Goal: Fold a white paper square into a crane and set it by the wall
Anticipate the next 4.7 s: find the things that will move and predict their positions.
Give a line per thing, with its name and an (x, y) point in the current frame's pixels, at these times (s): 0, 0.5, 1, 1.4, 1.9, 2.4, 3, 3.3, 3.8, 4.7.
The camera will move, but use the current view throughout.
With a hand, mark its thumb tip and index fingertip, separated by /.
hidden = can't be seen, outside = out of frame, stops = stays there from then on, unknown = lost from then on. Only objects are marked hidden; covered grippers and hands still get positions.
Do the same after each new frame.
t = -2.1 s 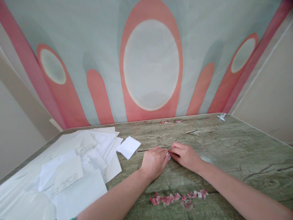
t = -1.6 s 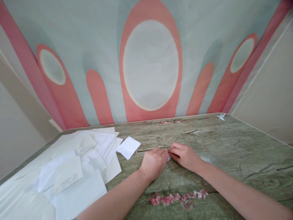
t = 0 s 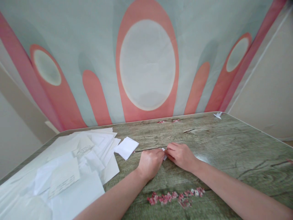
left hand: (163, 155)/(162, 160) (164, 157)/(162, 160) (165, 157)/(165, 157) (162, 159)/(166, 154) (161, 159)/(166, 153) (161, 160)/(166, 152) (163, 160)/(166, 152) (162, 161)/(168, 154) (158, 163)/(167, 156) unknown
right hand: (167, 153)/(169, 156) (172, 151)/(168, 153) (171, 156)/(168, 157) (173, 157)/(168, 156) (171, 159)/(167, 159) (172, 159)/(167, 162) (172, 152)/(167, 153) (173, 154)/(170, 154) (172, 154)/(169, 153) (172, 159)/(165, 156)

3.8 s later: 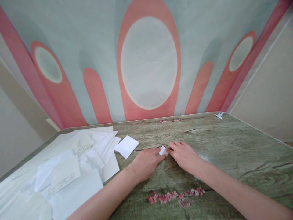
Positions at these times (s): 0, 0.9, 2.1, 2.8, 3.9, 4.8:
right hand: (172, 153)/(169, 153) (172, 158)/(165, 155) (167, 154)/(164, 153) (165, 151)/(163, 151) stops

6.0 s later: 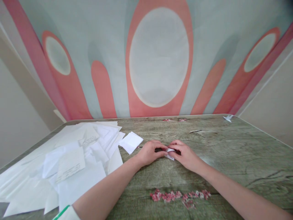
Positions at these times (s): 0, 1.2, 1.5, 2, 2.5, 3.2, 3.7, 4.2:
left hand: (168, 154)/(170, 151) (168, 153)/(165, 151) (169, 153)/(167, 148) (170, 151)/(167, 147) stops

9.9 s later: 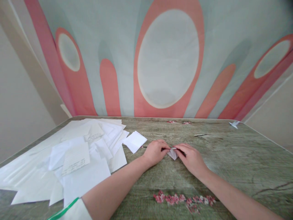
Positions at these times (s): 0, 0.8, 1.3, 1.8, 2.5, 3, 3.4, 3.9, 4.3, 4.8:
partly folded white paper crane: (173, 153) (174, 153) (174, 153) (174, 153) (177, 151) (177, 152) (174, 148) stops
left hand: (169, 150)/(172, 151) (171, 151)/(172, 150) (170, 151)/(172, 151) (169, 151)/(172, 153) (176, 154)/(175, 144) (178, 154)/(178, 147) (173, 151)/(174, 144) (173, 150)/(174, 144) (174, 148)/(174, 143) (176, 150)/(177, 144)
right hand: (176, 150)/(172, 148) (176, 150)/(171, 148) (177, 150)/(171, 149) (177, 150)/(170, 148) (178, 148)/(174, 145) (179, 150)/(174, 146) (180, 151)/(177, 143) (180, 150)/(176, 147) (179, 149)/(176, 149) (178, 149)/(175, 149)

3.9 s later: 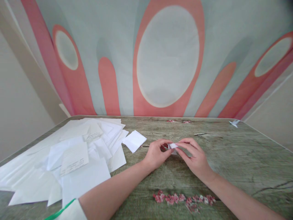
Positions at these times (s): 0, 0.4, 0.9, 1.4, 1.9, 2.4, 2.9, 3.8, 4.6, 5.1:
partly folded white paper crane: (173, 147) (174, 146) (175, 147) (176, 149) (176, 153) (175, 154) (173, 152) (177, 150) stops
left hand: (173, 150)/(173, 143) (174, 148)/(173, 142) (175, 149)/(176, 144) (175, 151)/(177, 145) (177, 150)/(179, 148) (176, 150)/(178, 148) (175, 148)/(177, 147) (179, 153)/(178, 146) (177, 150)/(179, 144) (177, 151)/(179, 146)

